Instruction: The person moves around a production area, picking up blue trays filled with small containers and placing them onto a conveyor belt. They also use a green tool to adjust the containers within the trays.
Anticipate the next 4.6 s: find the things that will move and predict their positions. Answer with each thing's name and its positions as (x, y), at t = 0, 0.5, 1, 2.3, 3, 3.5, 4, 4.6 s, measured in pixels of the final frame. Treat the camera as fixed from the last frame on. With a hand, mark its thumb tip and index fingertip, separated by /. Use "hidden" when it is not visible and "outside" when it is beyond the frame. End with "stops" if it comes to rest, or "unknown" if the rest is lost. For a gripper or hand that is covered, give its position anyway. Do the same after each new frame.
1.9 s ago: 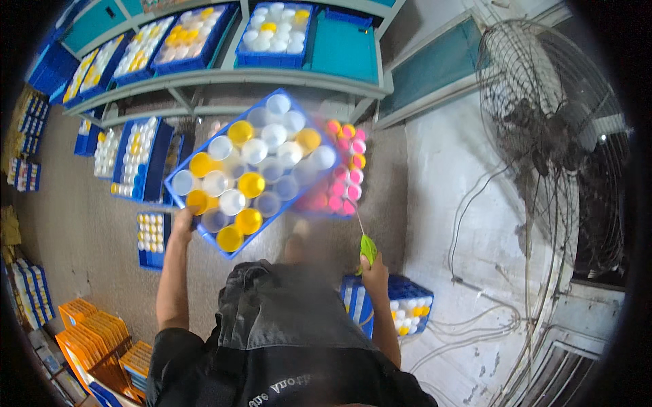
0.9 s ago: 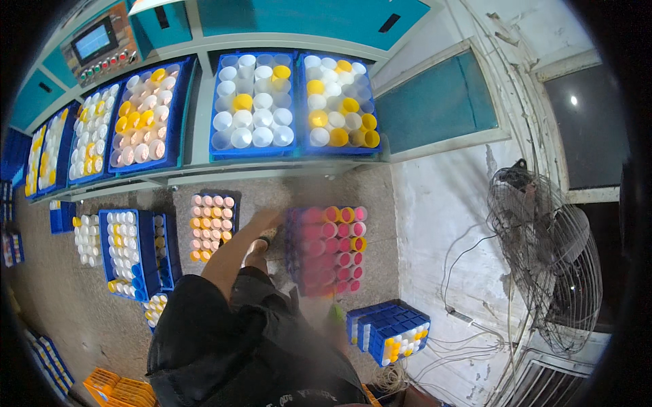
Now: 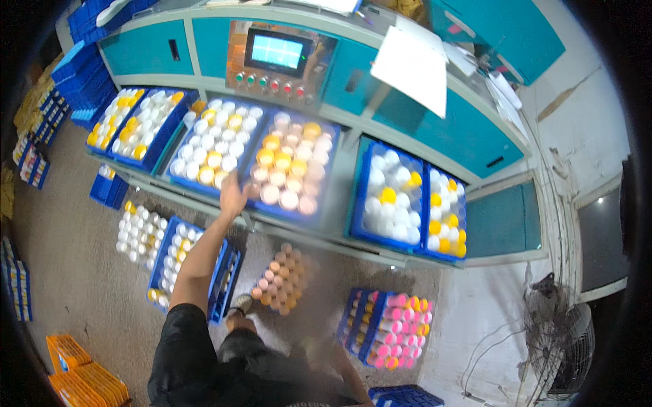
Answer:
green air blow gun: (370, 348) (338, 321) (353, 309) (316, 394) outside hidden hidden hidden
left hand: (249, 186)/(234, 169) (279, 103)/(260, 80) (268, 106)/(264, 83) (220, 316)/(218, 319) (268, 371)/(265, 373) (240, 383)/(238, 376) (198, 367)/(197, 366) (205, 365)/(206, 368)
right hand: (318, 354)/(320, 341) (337, 326)/(337, 327) (341, 325)/(351, 321) (302, 392)/(306, 387) outside outside (320, 399)/(324, 394) (342, 380)/(342, 378)

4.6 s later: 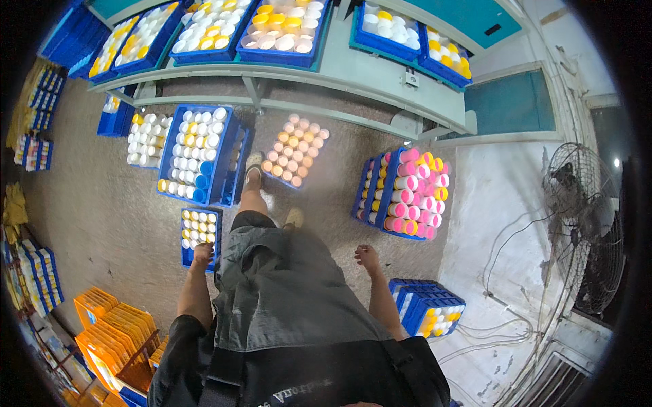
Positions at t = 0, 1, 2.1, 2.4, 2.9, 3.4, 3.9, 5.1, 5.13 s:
bunch of cups with peach pieces: (281, 33) (281, 33) (287, 46) (284, 40) (286, 45) (284, 40) (289, 49) (283, 44) (283, 44)
left hand: (212, 241)/(214, 245) (246, 86)/(241, 77) unknown
right hand: (357, 249)/(358, 247) (324, 152)/(328, 148) (309, 47)/(310, 48) (308, 44)/(308, 44) (299, 54)/(300, 55) (308, 44)/(312, 47) (319, 40)/(319, 40) (298, 52)/(299, 37) (299, 50)/(299, 36)

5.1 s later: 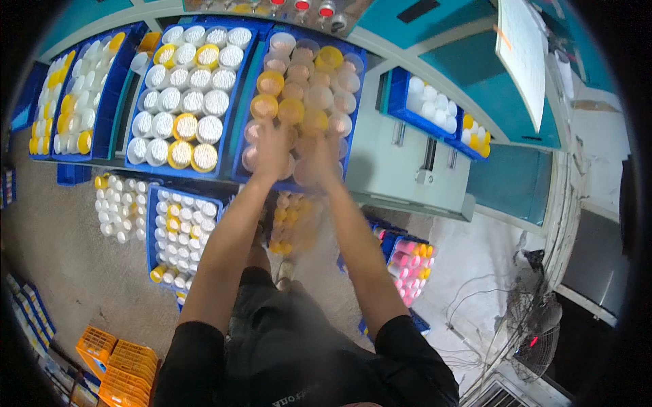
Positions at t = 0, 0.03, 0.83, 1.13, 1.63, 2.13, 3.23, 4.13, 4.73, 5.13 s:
bunch of cups with peach pieces: (295, 144) (295, 145) (302, 258) (290, 241) (294, 236) stops
bunch of cups with peach pieces: (311, 69) (311, 69) hidden hidden hidden (310, 74) (316, 271) (297, 204) (307, 200) (307, 200)
left hand: (277, 147)/(286, 118) (276, 148)/(286, 119) (290, 266)/(294, 252) (278, 249)/(280, 234) (296, 250)/(294, 238) (299, 73)/(306, 51) (302, 274)/(306, 262) (292, 217)/(291, 195) (245, 283)/(241, 280) (158, 164)/(152, 144)
right hand: (314, 154)/(316, 128) (316, 153)/(318, 128) (307, 266)/(311, 250) (299, 244)/(303, 237) (312, 254)/(319, 239) (328, 92)/(335, 65) (330, 275)/(342, 260) (301, 214)/(308, 202) (300, 284)/(303, 275) (209, 170)/(216, 148)

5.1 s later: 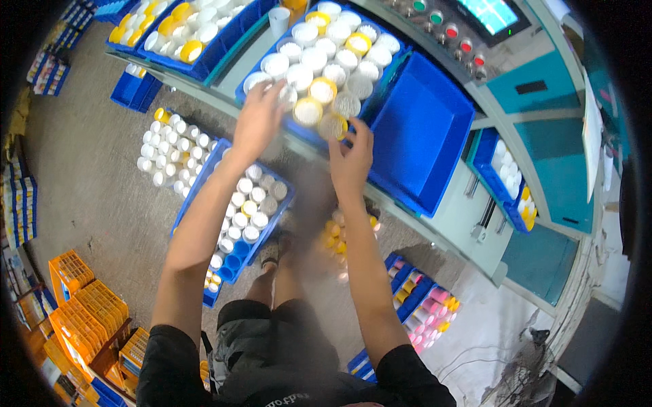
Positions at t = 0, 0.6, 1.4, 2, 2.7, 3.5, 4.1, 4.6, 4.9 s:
bunch of cups with white pieces: (303, 97) (303, 100) (249, 186) (227, 228) (232, 227) (233, 226) (232, 247) stops
left hand: (275, 110)/(284, 87) (296, 84)/(309, 70) (206, 203)/(212, 176) (196, 223)/(208, 211) (201, 226)/(213, 204) (207, 226)/(212, 207) (276, 82)/(287, 62) (330, 44)/(343, 32) (324, 46)/(342, 26)
right hand: (330, 143)/(349, 124) (320, 106)/(333, 85) (243, 220)/(247, 185) (220, 243)/(224, 222) (223, 242)/(230, 221) (221, 244)/(231, 224) (328, 94)/(343, 79) (353, 63)/(366, 47) (354, 63)/(372, 41)

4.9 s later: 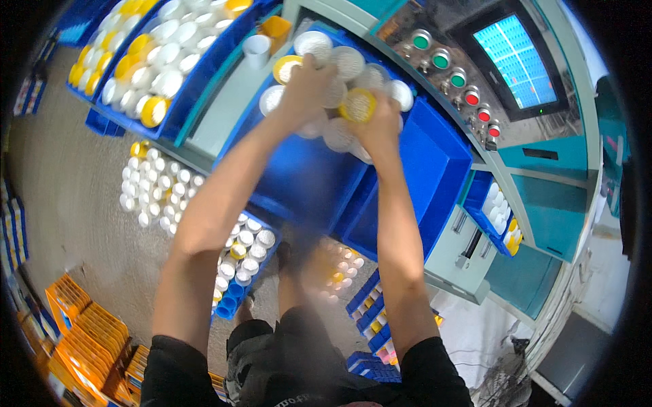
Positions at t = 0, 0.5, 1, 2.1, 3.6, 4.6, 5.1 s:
bunch of cups with white pieces: (334, 94) (222, 259) (232, 233) (235, 229) hidden hidden hidden
blue plastic tray: (418, 183) (418, 183) (418, 183) (408, 194) (187, 386) outside outside
blue plastic tray: (306, 142) (306, 142) (306, 142) (306, 142) outside outside outside
left hand: (312, 98)/(336, 71) (201, 268)/(217, 251) (206, 231)/(218, 218) (199, 231)/(201, 224) outside outside outside
right hand: (348, 121)/(371, 92) (253, 280)/(262, 254) (229, 250)/(238, 229) (358, 246)/(373, 230) (209, 373)/(192, 368) outside outside

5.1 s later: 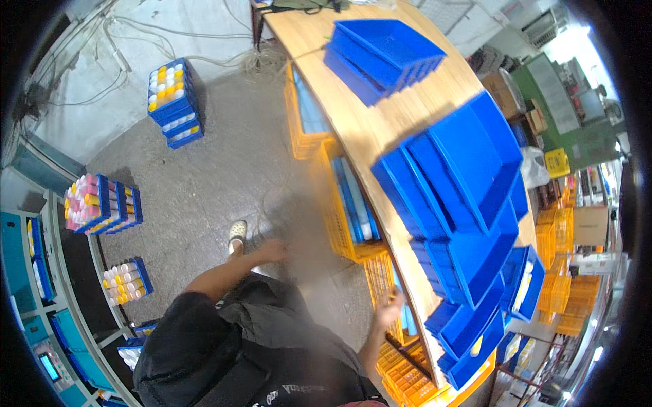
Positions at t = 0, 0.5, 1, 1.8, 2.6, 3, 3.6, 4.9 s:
green air blow gun: hidden (317, 25) (341, 40) (210, 73) (163, 46) (173, 45) (123, 103) (152, 90)
blue tray of empty white and yellow cups: (168, 89) (168, 89) (168, 89) (167, 86) (162, 79) (162, 97) (139, 151) (147, 142)
left hand: (290, 258)/(288, 252) (158, 205)/(160, 208) (174, 187)/(178, 192) (168, 121)/(170, 129) (158, 118)/(155, 129) (164, 150)/(167, 162) (155, 198)/(158, 208) (168, 192)/(174, 203)
right hand: (387, 293)/(396, 289) (295, 105)/(304, 97) (345, 53)/(350, 56) (228, 86)/(233, 87) (184, 70)/(187, 69) (191, 59)/(196, 55) (147, 106)/(149, 100) (172, 100)/(170, 97)

